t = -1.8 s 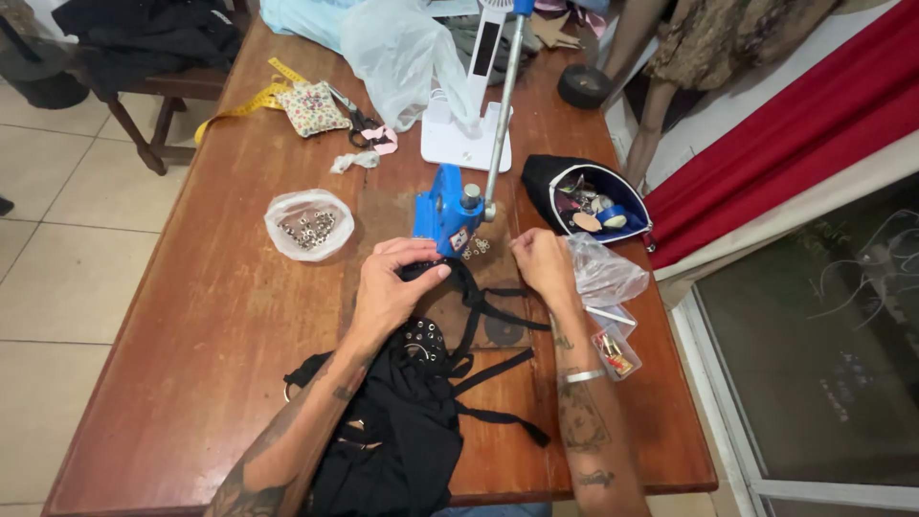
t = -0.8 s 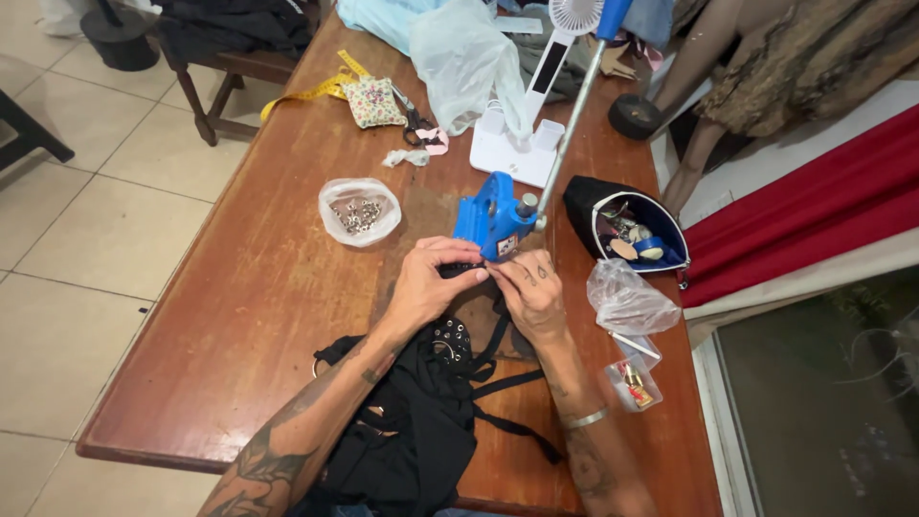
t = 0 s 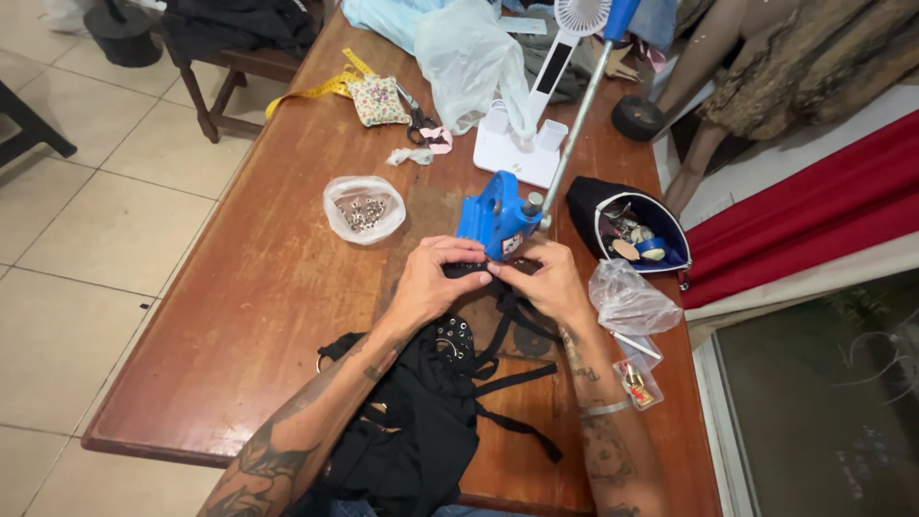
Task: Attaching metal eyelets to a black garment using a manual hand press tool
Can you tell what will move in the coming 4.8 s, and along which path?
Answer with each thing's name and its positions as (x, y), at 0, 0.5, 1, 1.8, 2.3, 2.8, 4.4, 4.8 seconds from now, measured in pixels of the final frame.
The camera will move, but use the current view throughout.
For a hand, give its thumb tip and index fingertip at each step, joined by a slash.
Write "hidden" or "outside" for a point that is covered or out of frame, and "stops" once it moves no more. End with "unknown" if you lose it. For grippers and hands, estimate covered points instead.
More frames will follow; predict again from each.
black garment with straps and eyelets: (419, 405) (416, 400) (419, 393) (402, 390) (400, 380) (419, 392) (419, 410) (416, 414)
metal hand press lever with blue grip: (584, 105) (584, 105) (583, 99) (565, 343) (565, 330) (591, 115) stops
left hand: (489, 280)/(485, 258) (482, 262)/(476, 223) outside (602, 489)/(574, 469) (611, 468)/(573, 453) (647, 11)/outside (472, 314)/(446, 289) (442, 316)/(425, 297)
right hand: (485, 268)/(498, 263) (482, 267)/(503, 267) (486, 261)/(498, 265) (491, 272)/(502, 263) (497, 270)/(502, 257) (501, 267)/(498, 257) (376, 223)/(368, 221) (358, 219)/(355, 219)

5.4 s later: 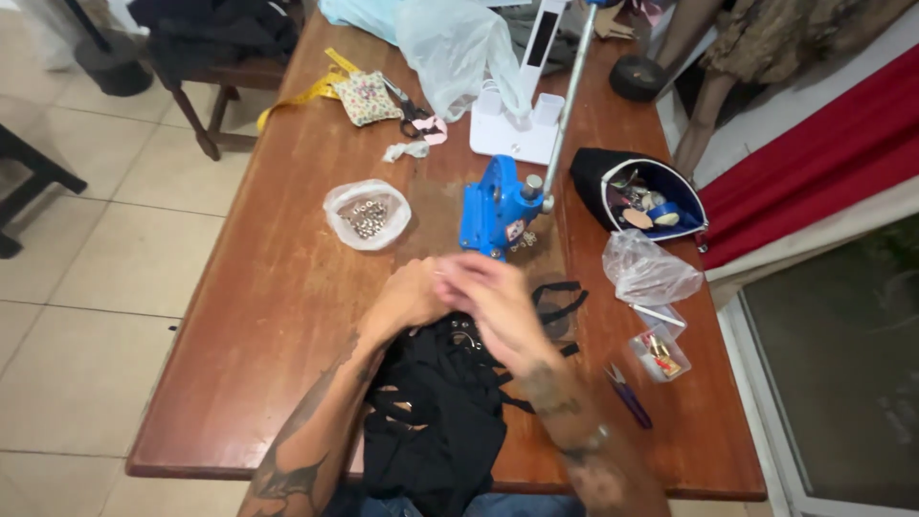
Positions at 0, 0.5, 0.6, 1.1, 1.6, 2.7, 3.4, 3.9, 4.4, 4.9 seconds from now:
left hand: (474, 302)/(456, 291) (473, 302)/(464, 301) (474, 303)/(465, 301) (474, 298)/(476, 296) (496, 280)/(494, 282) (489, 254)/(479, 257) (498, 258)/(492, 247) stops
right hand: (445, 267)/(442, 258) (498, 252)/(508, 244) (492, 251)/(501, 244) (497, 302)/(494, 281) (503, 277)/(498, 281) (497, 249)/(502, 248) (567, 239)/(574, 230) (547, 238)/(561, 236) (561, 235)/(560, 234) (549, 239)/(559, 218)

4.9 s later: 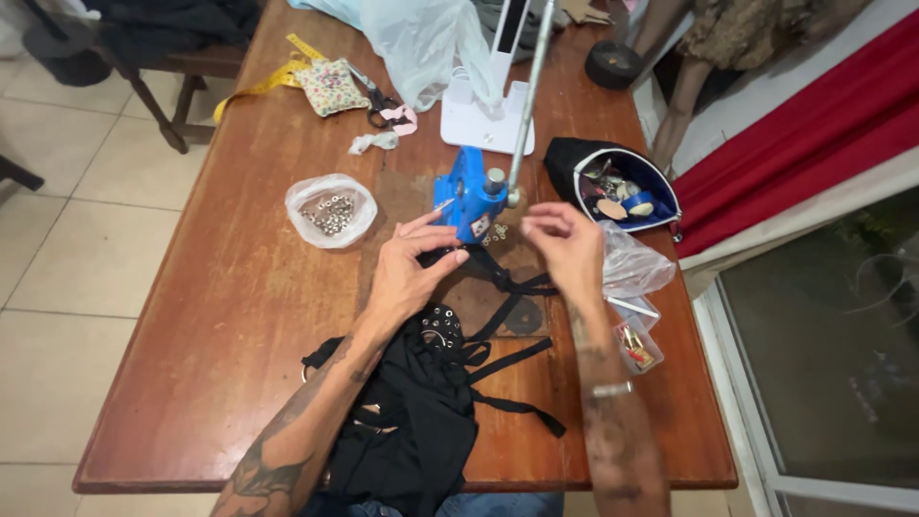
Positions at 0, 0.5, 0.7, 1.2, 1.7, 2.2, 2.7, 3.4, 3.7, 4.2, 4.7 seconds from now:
metal hand press lever with blue grip: (534, 76) (534, 76) (534, 76) (534, 76) (534, 76) (534, 76) (534, 76) (513, 284) (505, 308) (546, 72) (535, 72)
left hand: (466, 253)/(461, 243) (464, 252)/(463, 241) (466, 252)/(463, 240) (464, 256)/(464, 239) (456, 247)/(463, 240) (460, 249)/(465, 237) (464, 264)/(464, 241) (464, 263)/(463, 243) (463, 265)/(462, 245) (465, 268)/(463, 243) (459, 235)/(442, 253)
right hand: (519, 232)/(529, 211) (469, 240)/(487, 234) (469, 247)/(485, 239) (463, 248)/(489, 217) (461, 253)/(485, 211) (466, 257)/(485, 205) (537, 169)/(553, 135) (523, 384)/(517, 368) (503, 457)/(478, 433) outside (475, 257)/(480, 256)

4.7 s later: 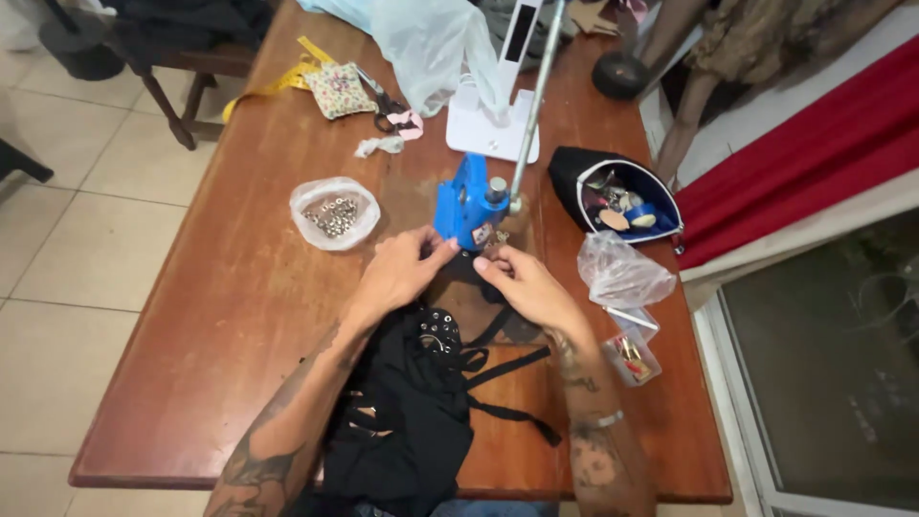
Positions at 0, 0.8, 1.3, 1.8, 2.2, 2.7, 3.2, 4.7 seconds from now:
left hand: (461, 242)/(443, 259) (464, 234)/(465, 238) (463, 239)/(458, 239) (460, 245)/(460, 243) (470, 299)/(470, 288) (472, 314)/(469, 307) (422, 345)/(423, 327) (436, 326)/(435, 311)
right hand: (475, 265)/(481, 263) (473, 252)/(483, 257) (475, 251)/(484, 261) (462, 249)/(480, 262) (472, 297)/(473, 295) (479, 316)/(483, 302) (454, 294)/(458, 288) (452, 326)/(444, 307)

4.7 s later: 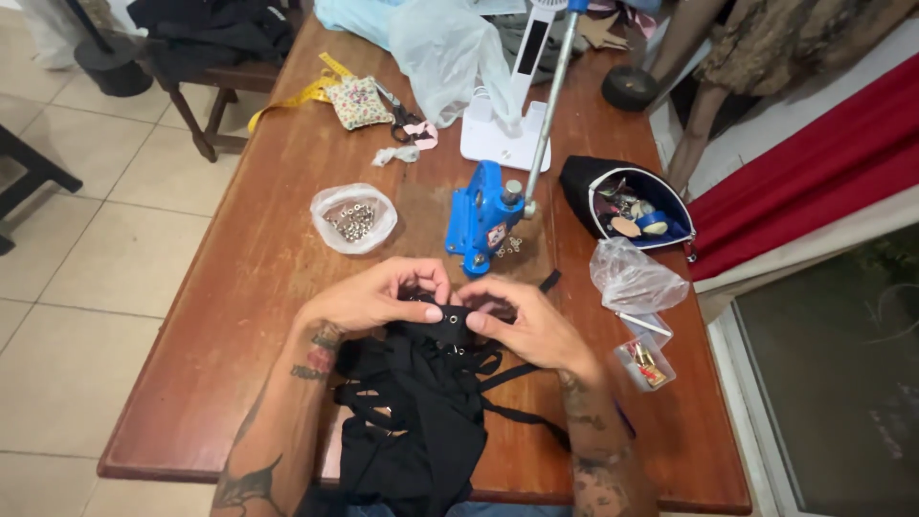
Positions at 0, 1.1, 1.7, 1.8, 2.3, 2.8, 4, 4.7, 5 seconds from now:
left hand: (449, 318)/(448, 304) (469, 330)/(465, 318) (475, 329)/(471, 314) (475, 330)/(472, 316) (473, 332)/(468, 316) (469, 332)/(465, 322) (471, 255)/(468, 262) (470, 246)/(463, 257) (468, 250)/(459, 255)
right hand: (465, 319)/(456, 301) (464, 293)/(457, 284) (352, 217)/(350, 219) (350, 217)/(346, 221) (404, 277)/(386, 263) (462, 252)/(472, 247) (489, 253)/(488, 261) (482, 247)/(485, 253) (490, 250)/(497, 256)

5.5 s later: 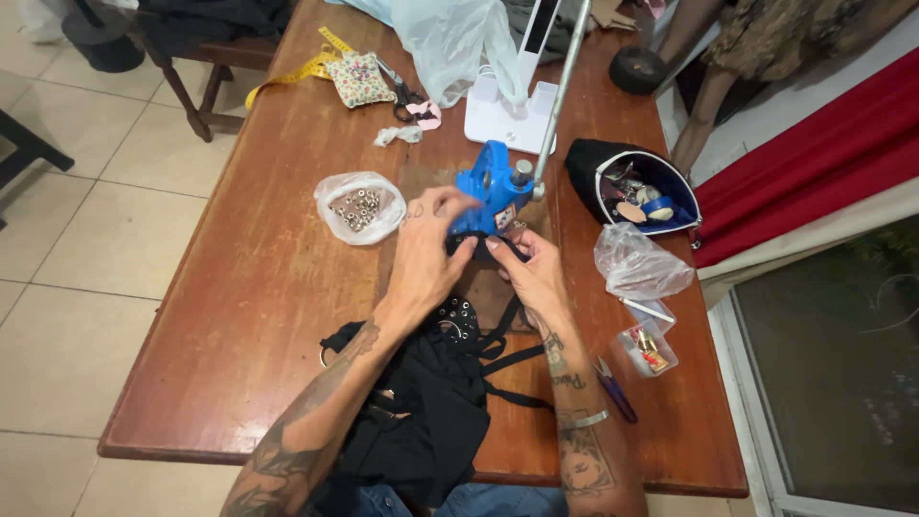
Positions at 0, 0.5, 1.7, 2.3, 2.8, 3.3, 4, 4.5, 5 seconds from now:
left hand: (472, 242)/(479, 207) (483, 247)/(481, 234) stops
right hand: (488, 240)/(497, 247) (488, 242)/(493, 249) (556, 231)/(551, 228) (490, 238)/(493, 238) (487, 242)/(496, 243) (481, 242)/(505, 240) (485, 246)/(496, 239) stops

